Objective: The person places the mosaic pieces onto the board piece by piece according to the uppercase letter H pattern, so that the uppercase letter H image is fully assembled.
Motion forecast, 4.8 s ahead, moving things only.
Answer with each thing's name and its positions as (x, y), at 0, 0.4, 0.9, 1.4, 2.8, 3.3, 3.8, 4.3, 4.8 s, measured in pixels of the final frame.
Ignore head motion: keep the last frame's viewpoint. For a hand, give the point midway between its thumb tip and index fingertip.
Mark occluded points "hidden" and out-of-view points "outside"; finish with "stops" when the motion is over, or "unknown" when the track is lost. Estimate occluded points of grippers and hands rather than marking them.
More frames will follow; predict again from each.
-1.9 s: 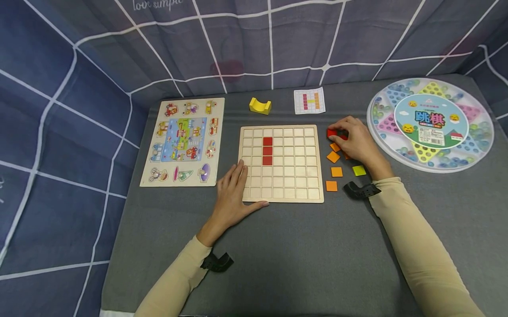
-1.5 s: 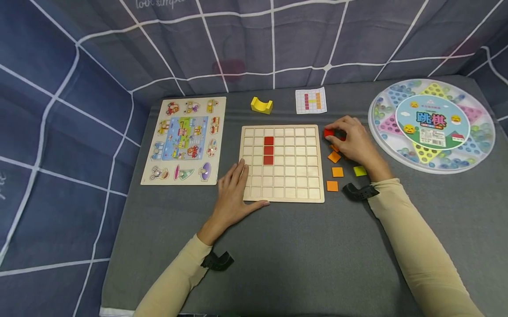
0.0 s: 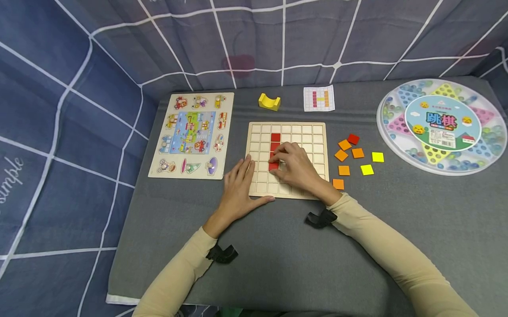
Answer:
right hand: (269, 167) (270, 167) (269, 168) (271, 168) (350, 136) stops

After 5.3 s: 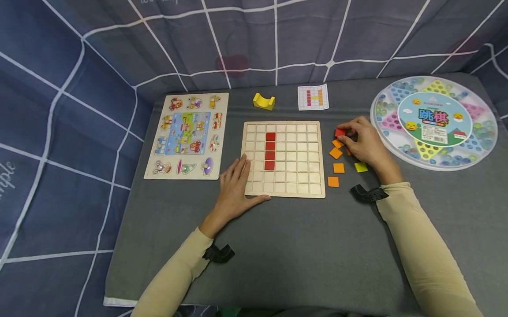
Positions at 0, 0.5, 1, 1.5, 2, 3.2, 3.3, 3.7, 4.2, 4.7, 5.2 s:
red square tile: (340, 132) (291, 157) (269, 174) stops
right hand: (338, 132) (289, 156) (266, 174) (265, 176) (265, 178) (278, 175) (291, 172) (348, 164) (360, 167) stops

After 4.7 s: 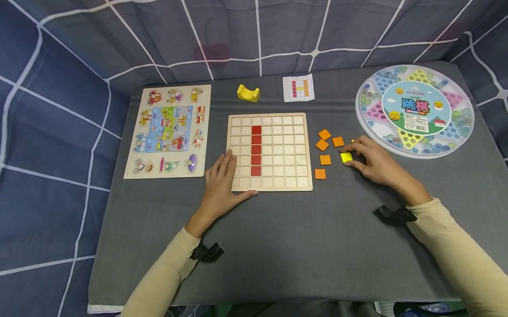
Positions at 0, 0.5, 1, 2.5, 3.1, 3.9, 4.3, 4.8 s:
yellow square tile: (346, 157) (346, 158) (346, 158) (296, 145) (266, 146) stops
right hand: (345, 158) (346, 158) (347, 158) (295, 146) (265, 146) stops

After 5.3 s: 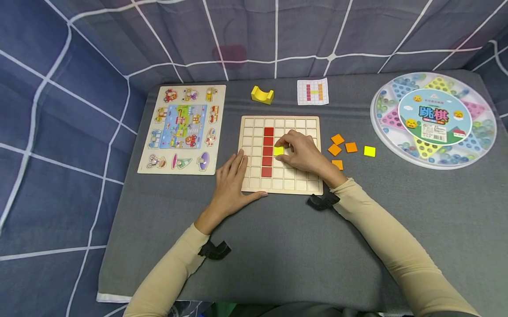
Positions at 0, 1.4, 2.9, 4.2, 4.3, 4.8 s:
yellow square tile: (369, 151) (369, 151) (358, 156) (352, 159) stops
right hand: (275, 153) (325, 150) (355, 159) stops

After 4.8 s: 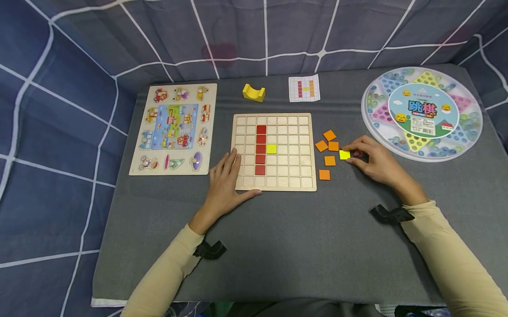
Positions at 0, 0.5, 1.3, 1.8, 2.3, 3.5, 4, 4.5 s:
yellow square tile: (344, 155) (343, 155) (300, 145) (283, 146) stops
right hand: (347, 154) (345, 156) (301, 146) (282, 148) (282, 149) (278, 152) (289, 144) (316, 141)

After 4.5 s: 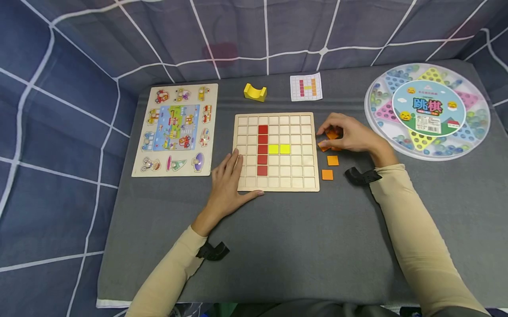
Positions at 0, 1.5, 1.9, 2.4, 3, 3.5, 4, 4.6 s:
orange square tile: (324, 146) (324, 143) (324, 143) (323, 143) (300, 126) (295, 128) stops
right hand: (319, 141) (323, 145) (323, 145) (322, 144) (298, 127) (294, 129) stops

